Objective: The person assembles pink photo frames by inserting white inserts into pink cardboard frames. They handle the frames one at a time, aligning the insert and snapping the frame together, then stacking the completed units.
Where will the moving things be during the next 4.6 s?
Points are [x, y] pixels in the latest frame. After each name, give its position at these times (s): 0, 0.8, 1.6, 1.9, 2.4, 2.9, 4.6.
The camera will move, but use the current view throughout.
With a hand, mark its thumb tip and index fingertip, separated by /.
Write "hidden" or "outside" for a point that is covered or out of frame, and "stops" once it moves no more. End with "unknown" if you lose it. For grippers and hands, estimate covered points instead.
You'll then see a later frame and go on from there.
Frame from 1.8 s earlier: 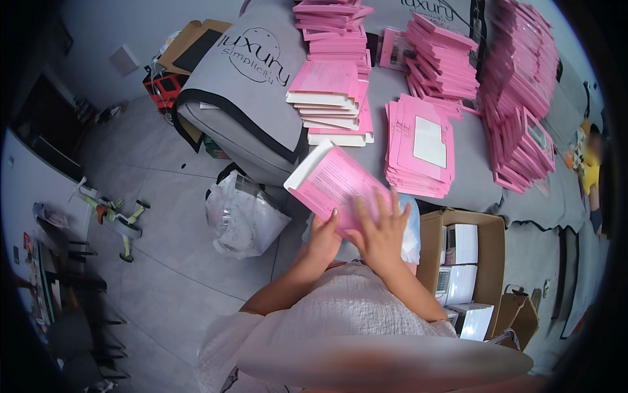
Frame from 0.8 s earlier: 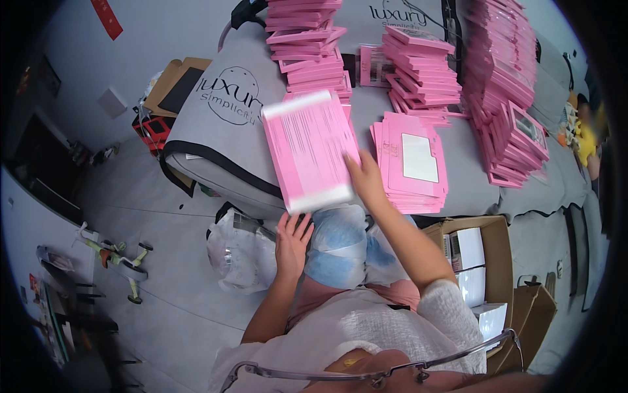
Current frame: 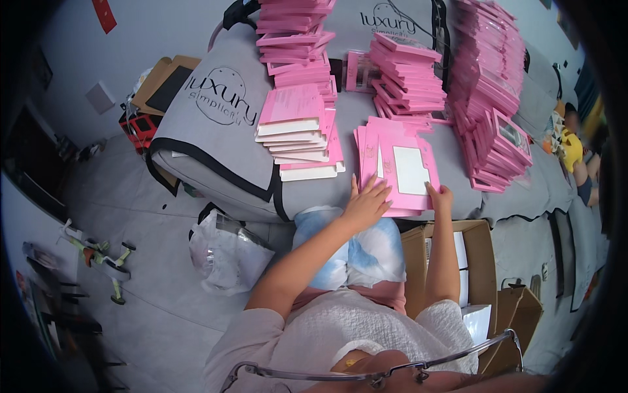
pink cardboard window box: [405, 171] [355, 233] [341, 226] [355, 223] [352, 238] [350, 231] [338, 260]
left hand: [385, 203]/[388, 187] [343, 240]/[349, 225] [356, 252]/[357, 219] [350, 245]/[349, 219] [318, 246]/[324, 229] [299, 245]/[306, 225] [308, 258]/[305, 245]
right hand: [427, 184]/[433, 190] [369, 215]/[382, 196] [355, 242]/[349, 238] [340, 246]/[339, 246] [371, 231]/[365, 227] [384, 238]/[381, 224] [375, 249]/[365, 242]

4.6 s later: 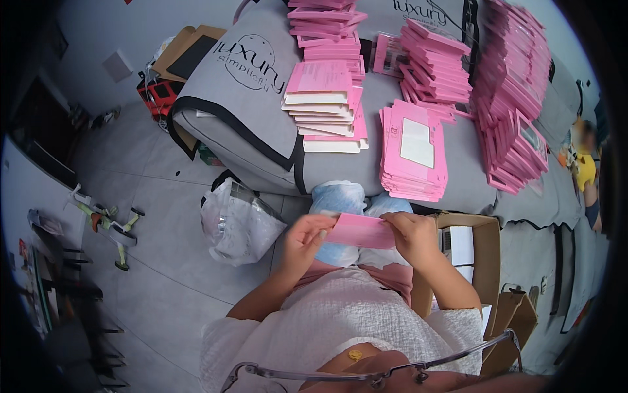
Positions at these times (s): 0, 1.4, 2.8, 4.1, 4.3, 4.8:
pink cardboard window box: [361, 231] [379, 262] [310, 216] [317, 79] stops
pink cardboard window box: [413, 143] [413, 143] [413, 143] [453, 158] [401, 163] [387, 214]
left hand: [328, 228]/[325, 215] [356, 245]/[356, 240] [294, 228]/[300, 222] [397, 195]/[404, 180] [398, 192]/[400, 176] [372, 230]/[378, 217]
right hand: [394, 226]/[386, 217] [399, 258]/[400, 255] [348, 229]/[352, 226] [467, 185]/[467, 178] [398, 230]/[401, 204] [398, 220]/[407, 204]

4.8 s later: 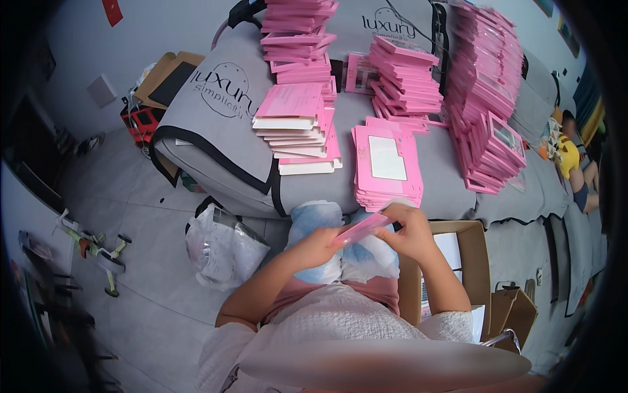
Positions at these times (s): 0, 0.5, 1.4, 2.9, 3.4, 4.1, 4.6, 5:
pink cardboard window box: [361, 229] [346, 226] [308, 215] [293, 253] [292, 173] [290, 98] stops
pink cardboard window box: [386, 159] [386, 159] [386, 159] [386, 159] [386, 159] [389, 161] [394, 167] [411, 172]
left hand: [349, 246]/[354, 233] [352, 253]/[355, 219] [282, 230]/[292, 220] [286, 270]/[288, 267] [277, 206]/[269, 191] [353, 184]/[358, 173] [376, 210]/[380, 193] [379, 209]/[381, 188]
right hand: [372, 234]/[380, 218] [355, 246]/[351, 234] [331, 262]/[359, 235] [324, 233]/[330, 215] [340, 187]/[333, 182] [415, 185]/[421, 188] [418, 186]/[426, 189] [437, 188]/[436, 199]

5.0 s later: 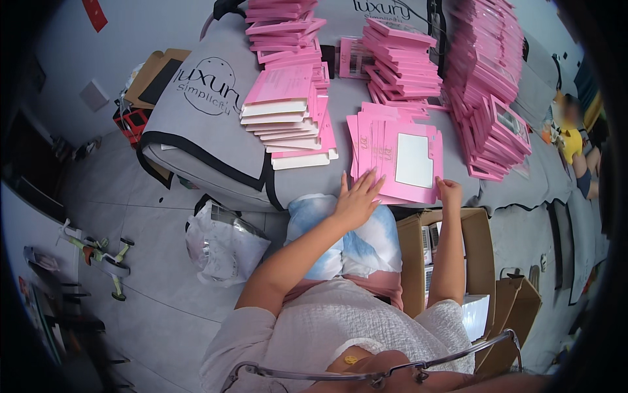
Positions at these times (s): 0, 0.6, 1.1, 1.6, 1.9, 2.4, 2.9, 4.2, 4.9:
pink cardboard window box: [411, 161] [375, 185] [354, 228] [329, 227] [332, 216] [290, 200] [302, 227] [285, 193] [267, 78]
left hand: [378, 201]/[380, 179] [363, 205]/[365, 192] [337, 251]/[345, 222] [347, 254]/[344, 216] [332, 232]/[335, 215] [259, 212]/[269, 199] [278, 240]/[286, 231] [255, 230]/[259, 221] [341, 213]/[353, 212]
right hand: [438, 176]/[438, 187] [373, 243]/[383, 213] [344, 242]/[351, 239] [335, 243]/[332, 231] [325, 227]/[326, 220] [331, 246]/[345, 224] [316, 264]/[333, 228] [328, 201]/[331, 204] [420, 178]/[442, 174]

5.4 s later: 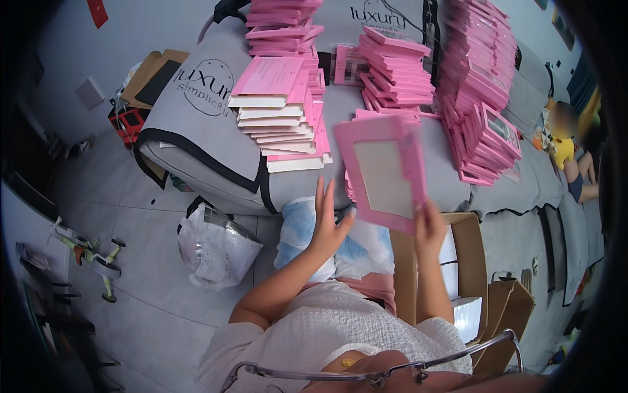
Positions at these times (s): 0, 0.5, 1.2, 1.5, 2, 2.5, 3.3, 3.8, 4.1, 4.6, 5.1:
pink cardboard window box: [383, 174] [343, 238] [344, 231] [335, 229] [294, 202] [303, 226] [292, 246] [271, 180] [272, 78] stops
stack of flat pink box blanks: [373, 118] [373, 118] [373, 118] [373, 118] [373, 118] [373, 118] [373, 118] [373, 118] [373, 118] [385, 161] [385, 179]
left hand: [356, 212]/[337, 182] [336, 247]/[340, 242] [353, 252]/[354, 219] [339, 228]/[341, 221] [269, 216]/[276, 203] [286, 239]/[293, 228] [286, 259]/[284, 252] [235, 209]/[228, 192] [249, 165]/[247, 149] [345, 159]/[341, 162] [364, 189]/[356, 171]
right hand: [416, 209]/[416, 198] [354, 235]/[371, 206] [343, 243]/[341, 239] [334, 225]/[337, 216] [343, 242]/[367, 214] [321, 261]/[341, 221] [300, 227]/[301, 206] [315, 181]/[315, 180] [307, 81]/[321, 84] [413, 163]/[411, 176] [400, 188]/[411, 186]

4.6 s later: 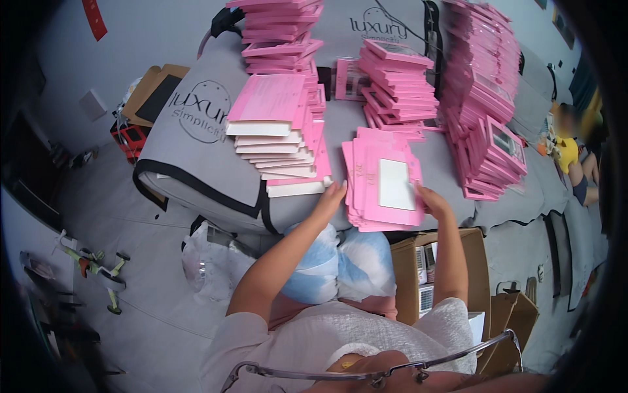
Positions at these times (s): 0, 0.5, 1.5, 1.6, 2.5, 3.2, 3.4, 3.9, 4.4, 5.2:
stack of flat pink box blanks: [384, 182] [382, 201] [425, 182] stops
stack of folded pink boxes: [279, 133] [279, 133] [279, 133] [279, 133] [281, 132] [278, 127] [278, 132] [262, 150] [277, 179] [319, 251]
left hand: [343, 181]/[339, 183] [363, 210]/[355, 191] [361, 178]/[355, 151] [343, 169]/[339, 143] [255, 110]/[260, 122] [250, 120]/[259, 125] [240, 137]/[253, 137] [230, 153]/[248, 140] [263, 175]/[279, 181] [257, 224]/[277, 222]
right hand: [413, 181]/[411, 193] [400, 208]/[411, 203] [420, 165]/[423, 157] [412, 162]/[412, 155] [314, 111]/[308, 133] [310, 120]/[298, 123] [320, 131]/[309, 128] [331, 171]/[331, 141] [337, 208]/[288, 155] [352, 252]/[355, 232]

